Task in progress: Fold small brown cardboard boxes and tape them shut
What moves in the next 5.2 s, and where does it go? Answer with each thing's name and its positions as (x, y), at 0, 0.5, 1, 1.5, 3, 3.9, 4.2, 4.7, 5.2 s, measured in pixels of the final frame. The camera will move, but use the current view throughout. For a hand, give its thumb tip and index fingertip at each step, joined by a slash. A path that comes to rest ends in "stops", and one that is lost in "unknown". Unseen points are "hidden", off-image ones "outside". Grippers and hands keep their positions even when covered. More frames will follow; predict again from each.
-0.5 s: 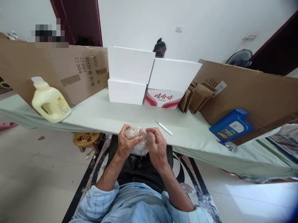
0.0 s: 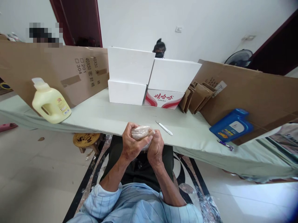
plastic-wrapped roundish bundle: (142, 136) (148, 132) (149, 133) (146, 136) (143, 134) (142, 134) (143, 134) (145, 128) (142, 127)
left hand: (151, 136)/(138, 130) (156, 128)/(142, 123) (156, 134)/(144, 117) (149, 125)/(143, 121) (141, 132)/(142, 116) (149, 129)/(146, 124) (147, 129)/(146, 121) (145, 121)/(141, 114) (140, 123)/(135, 114)
right hand: (158, 133)/(150, 138) (164, 124)/(162, 138) (166, 126)/(165, 141) (161, 129)/(161, 143) (152, 138)/(150, 131) (151, 130)/(147, 125) (149, 131)/(145, 123) (153, 127)/(149, 120) (156, 131)/(150, 135)

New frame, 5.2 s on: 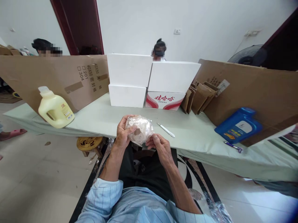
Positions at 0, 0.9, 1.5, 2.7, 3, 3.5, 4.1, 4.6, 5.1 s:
plastic-wrapped roundish bundle: (140, 130) (143, 132) (144, 141) (144, 142) (144, 142) (144, 142) (144, 142) (143, 134) (142, 132)
left hand: (138, 125)/(133, 117) (142, 128)/(135, 119) (144, 136)/(143, 127) (146, 131)/(146, 127) (145, 131)/(146, 130) (144, 130)/(146, 128) (143, 131)/(146, 130) (135, 124)/(137, 123) (135, 124)/(137, 123)
right hand: (154, 134)/(149, 138) (155, 131)/(150, 134) (155, 133)/(153, 133) (148, 130)/(154, 138) (149, 131)/(154, 139) (146, 128)/(153, 136) (144, 127)/(153, 135) (153, 127)/(147, 128) (152, 130)/(150, 133)

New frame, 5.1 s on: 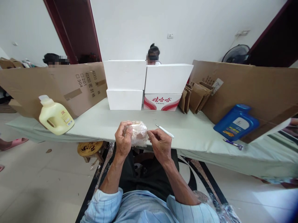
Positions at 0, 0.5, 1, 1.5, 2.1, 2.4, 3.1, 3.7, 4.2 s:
plastic-wrapped roundish bundle: (138, 134) (139, 135) (140, 135) (140, 136) (141, 140) (142, 138) stops
left hand: (131, 126)/(133, 125) (132, 127)/(134, 125) (132, 128)/(134, 126) (134, 126)/(136, 124) (137, 127)/(139, 122) (138, 127)/(140, 126) (135, 126)/(137, 132) (136, 127)/(139, 128) (137, 129)/(140, 129)
right hand: (148, 131)/(147, 134) (148, 132)/(150, 133) (147, 132)/(151, 137) (147, 132)/(151, 138) (148, 130)/(156, 139) (150, 129)/(153, 138) (153, 131)/(150, 138) (149, 129)/(153, 137) (149, 133)/(152, 142)

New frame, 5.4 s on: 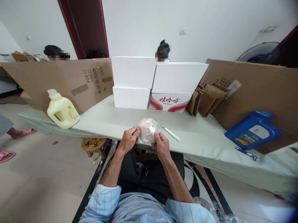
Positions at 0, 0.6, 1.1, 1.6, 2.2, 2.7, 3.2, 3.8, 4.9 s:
plastic-wrapped roundish bundle: (148, 131) (149, 132) (148, 132) (148, 134) (140, 139) (138, 137) (139, 136) (139, 136) (134, 133)
left hand: (141, 130)/(140, 137) (140, 129)/(138, 138) (139, 127)/(136, 138) (138, 129)/(139, 135) (141, 139)/(139, 128) (139, 135)/(135, 126) (139, 131)/(135, 128) (139, 130)/(135, 126) (132, 126)/(129, 124)
right hand: (155, 132)/(153, 137) (157, 133)/(154, 139) (156, 133)/(154, 139) (156, 133)/(155, 139) (149, 134)/(146, 138) (148, 135)/(146, 136) (150, 137)/(149, 138) (154, 138)/(153, 143) unknown

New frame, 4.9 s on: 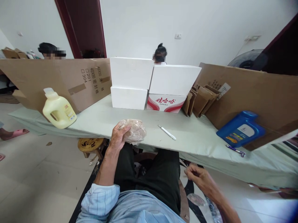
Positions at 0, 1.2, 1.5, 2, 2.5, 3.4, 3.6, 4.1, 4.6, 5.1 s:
plastic-wrapped roundish bundle: (133, 131) (145, 138) (143, 131) (143, 130) (141, 129) (145, 138) (143, 139) (145, 139) (145, 139) (143, 143)
left hand: (131, 125)/(128, 123) (145, 129)/(141, 126) (140, 124)/(137, 124) (139, 123)/(136, 123) (139, 124)/(134, 122) (140, 132)/(137, 126) (143, 133)/(139, 126) (146, 133)/(141, 127) (145, 134)/(141, 127) (146, 138)/(142, 131)

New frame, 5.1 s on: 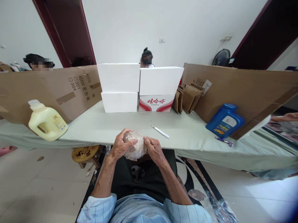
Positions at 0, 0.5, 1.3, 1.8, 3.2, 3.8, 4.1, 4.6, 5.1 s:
plastic-wrapped roundish bundle: (135, 145) (134, 144) (135, 144) (133, 144) (141, 139) (144, 139) (137, 141) (135, 139) (132, 135)
left hand: (137, 140)/(133, 134) (136, 138)/(132, 132) (136, 139)/(133, 132) (135, 138)/(134, 127) (137, 144)/(130, 141) (135, 148)/(130, 132) (137, 134)/(133, 129) (131, 131)/(129, 128) (126, 127)/(123, 126)
right hand: (145, 136)/(150, 147) (145, 139)/(140, 140) (145, 138)/(143, 139) (143, 137)/(144, 143) (152, 130)/(153, 137) (154, 129)/(155, 137) (149, 132)/(146, 138) (147, 136)/(146, 140) (141, 144)/(142, 147)

